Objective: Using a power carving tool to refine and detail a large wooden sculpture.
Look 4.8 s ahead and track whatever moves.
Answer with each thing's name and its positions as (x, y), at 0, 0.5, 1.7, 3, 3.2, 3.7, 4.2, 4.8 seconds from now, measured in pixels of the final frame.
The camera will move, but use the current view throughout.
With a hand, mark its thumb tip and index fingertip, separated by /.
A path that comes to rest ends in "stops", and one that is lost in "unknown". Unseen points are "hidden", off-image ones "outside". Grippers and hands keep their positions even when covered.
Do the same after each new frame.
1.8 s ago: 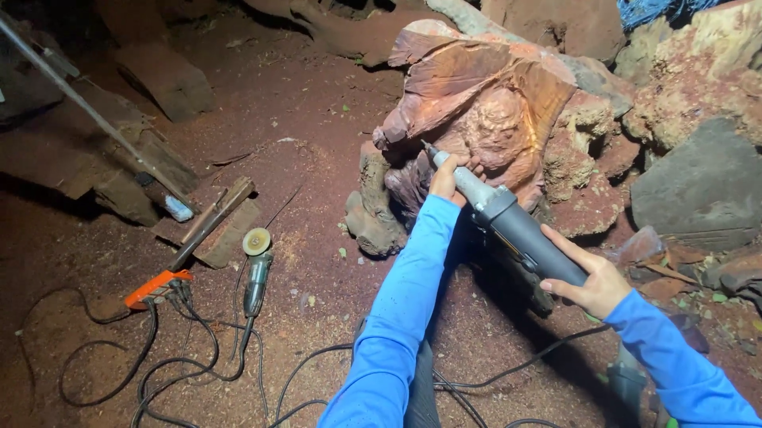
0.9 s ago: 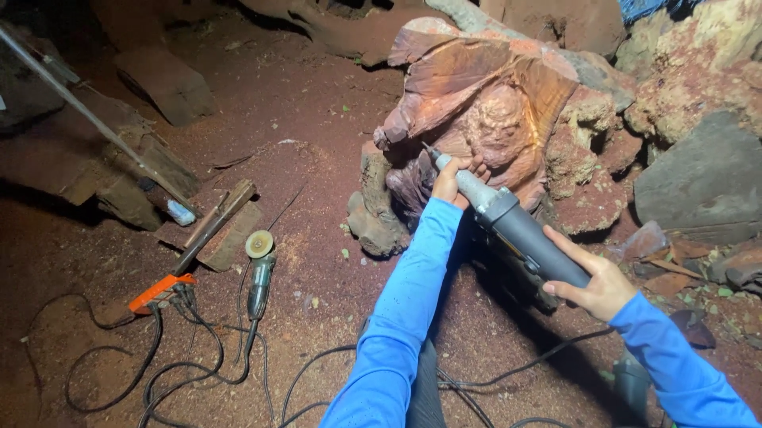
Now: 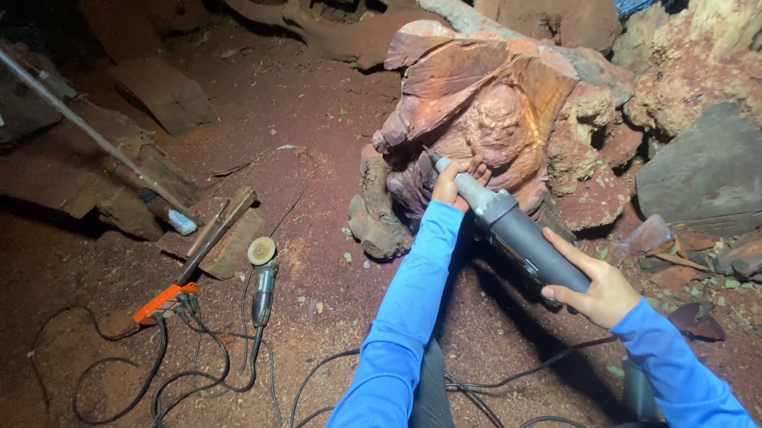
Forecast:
gray straight die grinder with orange label: (507, 220) (505, 224) (501, 259) (505, 259) (508, 260) (510, 260) (509, 260) (500, 259)
left hand: (462, 165)/(468, 161) (466, 166)/(470, 163) (506, 190)/(514, 175) (515, 190)/(515, 176) (521, 190)/(518, 185) (528, 188)/(529, 185) (527, 192)/(529, 186) (503, 186)/(515, 174)
right hand: (551, 297)/(548, 234) (542, 303)/(545, 241) (491, 332)/(513, 283) (493, 330)/(512, 281) (494, 329)/(510, 284) (498, 330)/(507, 287) (496, 331)/(507, 287) (487, 328)/(512, 280)

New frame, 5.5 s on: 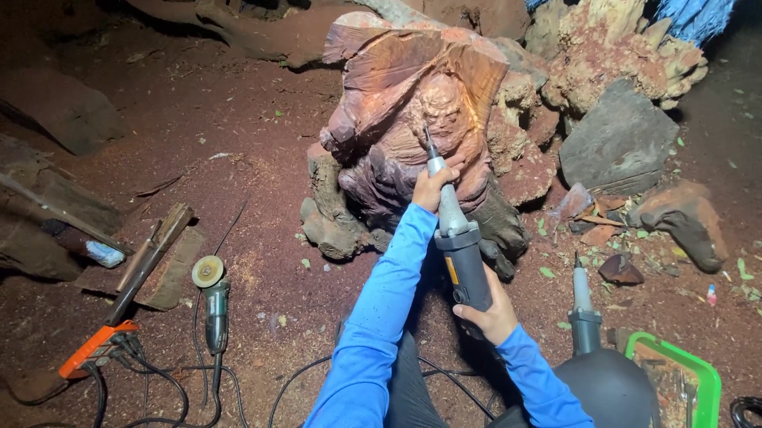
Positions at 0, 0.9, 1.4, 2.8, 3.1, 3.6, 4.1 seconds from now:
gray straight die grinder with orange label: (460, 244) (474, 238) (477, 241) (463, 290) (463, 303) (454, 300) (528, 245)
left hand: (457, 169)/(457, 154) (490, 162)/(479, 155) (483, 170)/(479, 157) (490, 235)/(490, 229) (489, 246)/(483, 248) (471, 238)/(462, 238) (523, 178)/(504, 182)
right hand: (452, 310)/(474, 260) (466, 301)/(478, 266) (468, 305)/(488, 263) (440, 343)/(457, 315) (439, 358)/(453, 329) (432, 357)/(451, 321) (530, 306)/(547, 261)

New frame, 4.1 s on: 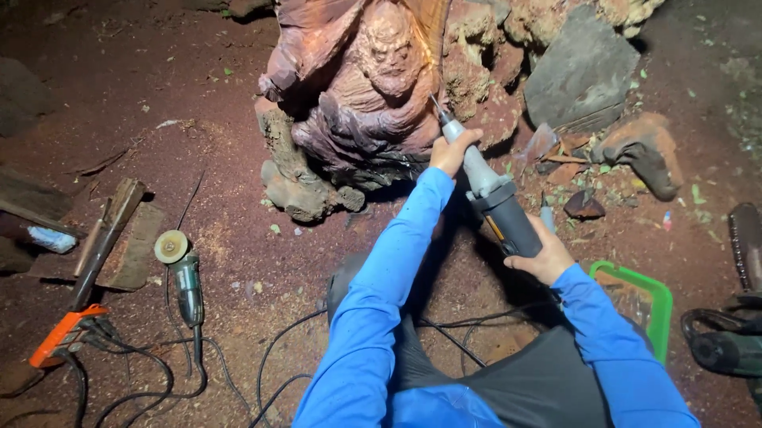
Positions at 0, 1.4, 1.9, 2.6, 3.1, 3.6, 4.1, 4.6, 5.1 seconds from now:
gray straight die grinder with orange label: (494, 200) (490, 201) (462, 229) (389, 237) (364, 223) stops
left hand: (485, 130)/(467, 136) (480, 132)/(464, 135) (441, 166)/(437, 161) (370, 180)/(360, 182) (343, 168)/(335, 163) (344, 167)/(336, 161) (345, 166)/(340, 162) (346, 166)/(343, 167) (351, 165)/(344, 168)
right hand: (498, 260)/(513, 214) (490, 266)/(505, 221) (476, 292)/(483, 242) (406, 292)/(410, 253) (375, 284)/(382, 245) stops

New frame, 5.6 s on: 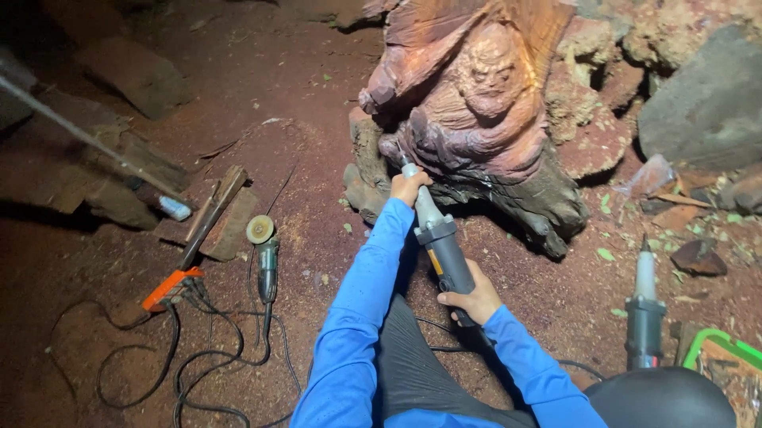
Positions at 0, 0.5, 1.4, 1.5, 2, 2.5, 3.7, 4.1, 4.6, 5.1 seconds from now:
gray straight die grinder with orange label: (438, 237) (436, 241) (434, 236) (435, 234) (432, 246) (408, 243) (411, 237) (415, 240) (426, 238) (428, 239)
left hand: (429, 178)/(422, 171) (429, 181)/(421, 173) (432, 177)/(421, 176) (436, 178)/(424, 176) (425, 186)/(423, 180) (408, 176)/(408, 177) (417, 175)/(414, 177) (418, 178)/(412, 177) stops
right hand: (436, 298)/(450, 263) (435, 300)/(447, 264) (430, 294)/(443, 263) (432, 293)/(445, 262) (433, 311)/(440, 275) (407, 303)/(412, 285) (413, 295)/(414, 279) (416, 300)/(417, 281) (428, 302)/(430, 280) (432, 303)/(437, 284)

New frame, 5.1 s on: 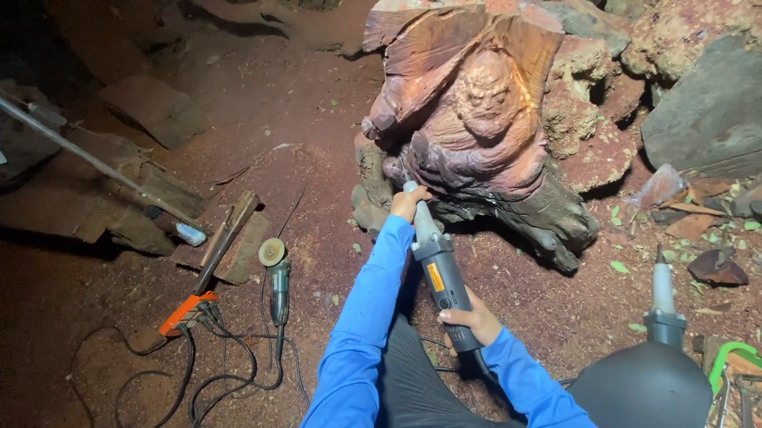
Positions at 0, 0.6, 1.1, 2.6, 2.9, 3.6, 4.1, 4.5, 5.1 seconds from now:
right hand: (438, 317)/(443, 298) (446, 314)/(445, 280) (444, 314)/(447, 294) (447, 313)/(450, 280) stops

